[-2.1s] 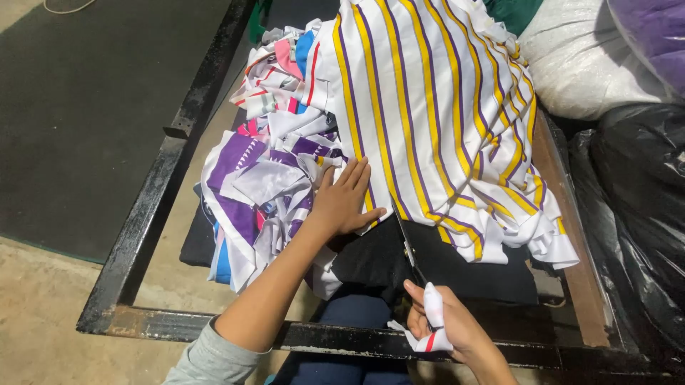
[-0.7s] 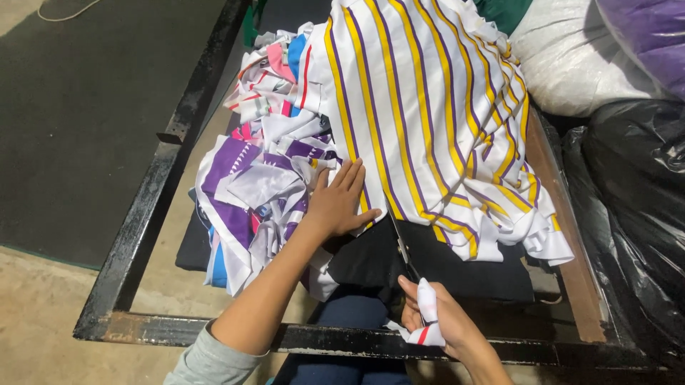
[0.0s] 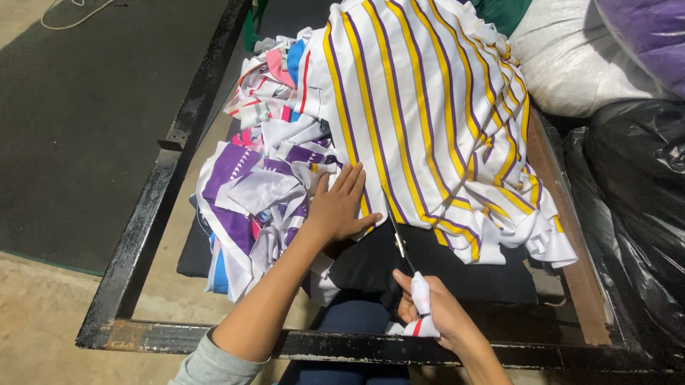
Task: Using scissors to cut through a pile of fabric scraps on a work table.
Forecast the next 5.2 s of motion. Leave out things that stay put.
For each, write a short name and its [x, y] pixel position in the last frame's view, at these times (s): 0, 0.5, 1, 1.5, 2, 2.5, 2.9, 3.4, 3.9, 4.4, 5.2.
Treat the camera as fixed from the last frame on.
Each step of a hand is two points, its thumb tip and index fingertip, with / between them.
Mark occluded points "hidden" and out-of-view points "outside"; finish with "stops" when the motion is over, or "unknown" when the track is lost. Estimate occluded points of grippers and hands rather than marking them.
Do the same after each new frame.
large black scissors with cloth-wrapped handle: [401, 248] [400, 249] [401, 248] [402, 253] [459, 188] [463, 170] [494, 180] [517, 189] [474, 181] [496, 186] [423, 278]
white fabric with yellow and purple stripes: [433, 130] [433, 130] [433, 130] [433, 130] [435, 133] [447, 125] [451, 135] [446, 139] [439, 140] [436, 146] [436, 146]
left hand: [382, 215]/[364, 170] [381, 215]/[363, 171] [381, 215]/[363, 170] [381, 216]/[363, 171] [349, 194]/[360, 178] [372, 204]/[369, 201] [393, 211]/[393, 199] [392, 219]/[378, 178] [383, 221]/[367, 167] [383, 230]/[367, 169] [382, 230]/[360, 164]
right hand: [395, 272]/[415, 302] [391, 273]/[414, 315] [393, 273]/[413, 309] [396, 277]/[414, 307] [431, 219]/[413, 234] [435, 198]/[436, 197] [457, 198]/[462, 217] [470, 203]/[464, 222] [438, 211]/[449, 232] [449, 218]/[457, 233] [430, 310]/[453, 343]

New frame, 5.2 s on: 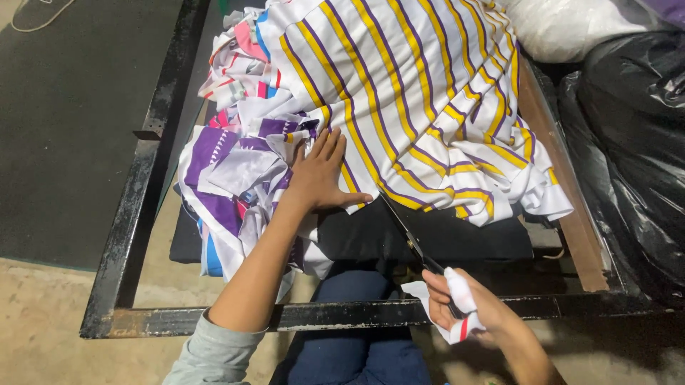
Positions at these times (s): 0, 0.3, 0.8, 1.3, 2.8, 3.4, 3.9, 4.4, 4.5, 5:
large black scissors with cloth-wrapped handle: [414, 243] [411, 241] [412, 241] [410, 236] [399, 227] [431, 185] [447, 136] [451, 111] [462, 130] [408, 106]
white fabric with yellow and purple stripes: [420, 109] [420, 109] [420, 109] [420, 109] [420, 109] [416, 102] [419, 101] [423, 93] stops
left hand: [371, 199]/[343, 134] [370, 200]/[342, 135] [370, 200]/[343, 134] [369, 202]/[344, 134] [369, 201]/[344, 133] [357, 170]/[362, 154] [380, 163]/[384, 156] [384, 143]/[393, 129] [370, 153]/[374, 137] [379, 182]/[374, 158]
right hand: [423, 272]/[448, 302] [419, 273]/[452, 304] [418, 274]/[451, 319] [417, 268]/[454, 309] [400, 256]/[429, 286] [428, 227]/[429, 268] [428, 177]/[434, 198] [416, 139]/[414, 151] [424, 164]/[423, 173] [393, 135]/[374, 146]

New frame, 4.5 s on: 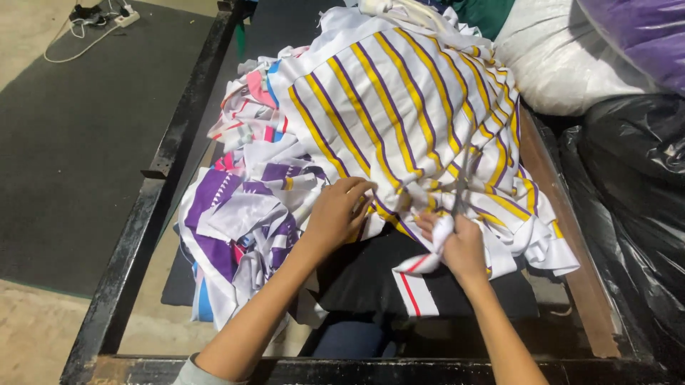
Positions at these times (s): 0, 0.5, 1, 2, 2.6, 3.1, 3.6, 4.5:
large black scissors with cloth-wrapped handle: [461, 184] [408, 159] [449, 198] [443, 232] [426, 288] [419, 301] [412, 296] [414, 297]
left hand: [369, 201]/[374, 186] [377, 231]/[374, 206] [379, 240]/[372, 203] [384, 249]/[361, 188] [377, 250]/[354, 187] stops
right hand: [423, 215]/[422, 224] [393, 186]/[373, 195] [422, 231]/[419, 242] [440, 270]/[441, 315] [430, 327]/[456, 376] [430, 338]/[456, 365] [417, 332]/[442, 374] [423, 337]/[444, 365]

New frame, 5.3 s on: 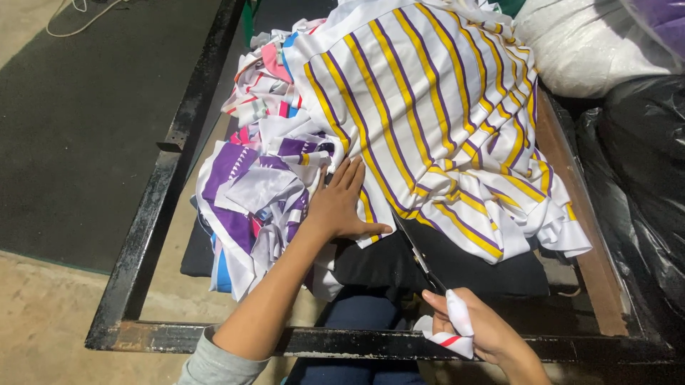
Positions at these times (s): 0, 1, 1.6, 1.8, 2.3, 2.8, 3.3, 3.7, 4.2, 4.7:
large black scissors with cloth-wrapped handle: [420, 260] [428, 274] [513, 186] [495, 174] [514, 160] [442, 177] [452, 166] [446, 167] [450, 169] [444, 203]
white fabric with yellow and purple stripes: [438, 134] [438, 135] [442, 137] [445, 129] [450, 133] [454, 144] [463, 145] [467, 140] [465, 136] [456, 146]
left hand: [391, 230]/[363, 162] [384, 212]/[375, 186] [421, 186]/[415, 184] [414, 163]/[422, 148] [435, 235]/[443, 215] [382, 221]/[374, 168] [401, 170]/[390, 144] [421, 159]/[418, 129] [390, 204]/[384, 166] [383, 213]/[374, 169]
right hand: [422, 293]/[447, 329] [444, 309]/[459, 325] [480, 222]/[487, 247] [461, 215]/[463, 217] [477, 197]/[472, 200] [420, 204]/[425, 210] [422, 205]/[430, 216] [417, 204]/[423, 215] [426, 200]/[427, 210] [440, 253]/[432, 306]

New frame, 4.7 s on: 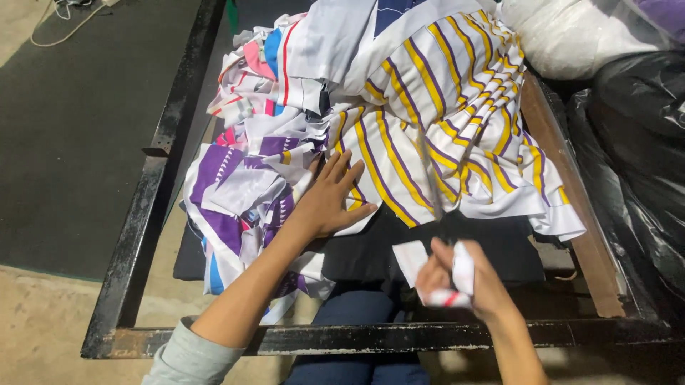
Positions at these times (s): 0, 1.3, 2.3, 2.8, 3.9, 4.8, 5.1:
large black scissors with cloth-wrapped handle: [433, 192] [452, 174] [452, 183] [425, 267] [417, 268] [412, 266] [408, 262]
white fabric with yellow and purple stripes: [444, 134] [460, 130] [451, 131] [440, 132] stops
left hand: [374, 206]/[363, 162] [339, 146]/[343, 133] [374, 193]/[350, 163] [373, 208]/[346, 156] unknown
right hand: [431, 243]/[427, 296] [414, 196]/[415, 217] [421, 213]/[419, 216] [437, 301]/[459, 329] [420, 303]/[456, 358] [413, 300]/[450, 350] [410, 297]/[447, 348]

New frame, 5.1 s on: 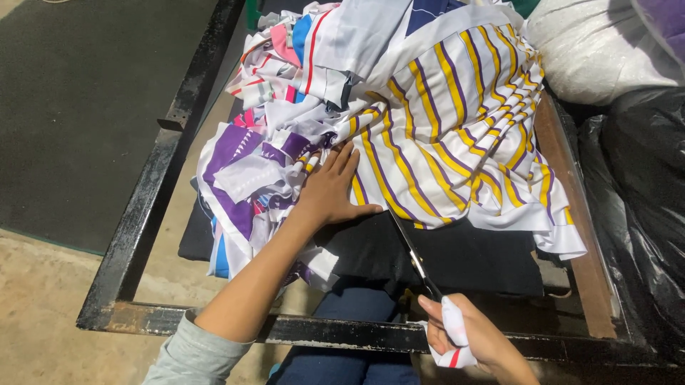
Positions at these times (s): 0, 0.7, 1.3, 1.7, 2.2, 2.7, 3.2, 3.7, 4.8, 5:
large black scissors with cloth-wrapped handle: [417, 264] [423, 266] [414, 261] [408, 253] [407, 254] [403, 242] [398, 235] [396, 235] [398, 243] [398, 244]
left hand: [381, 209]/[358, 149] [366, 187]/[357, 159] [379, 206]/[367, 157] [378, 207]/[361, 154] [378, 208]/[360, 154] [378, 208]/[359, 154] [378, 208]/[359, 154] [377, 209]/[358, 155] [371, 196]/[353, 148] [370, 196]/[353, 148]
right hand: [417, 298]/[449, 352] [422, 300]/[450, 348] [411, 293]/[439, 341] [404, 286]/[429, 334] [404, 288]/[427, 328] [397, 275]/[424, 318] [394, 267]/[420, 298] [388, 267]/[410, 312] [394, 276]/[417, 325] [395, 275]/[417, 322]

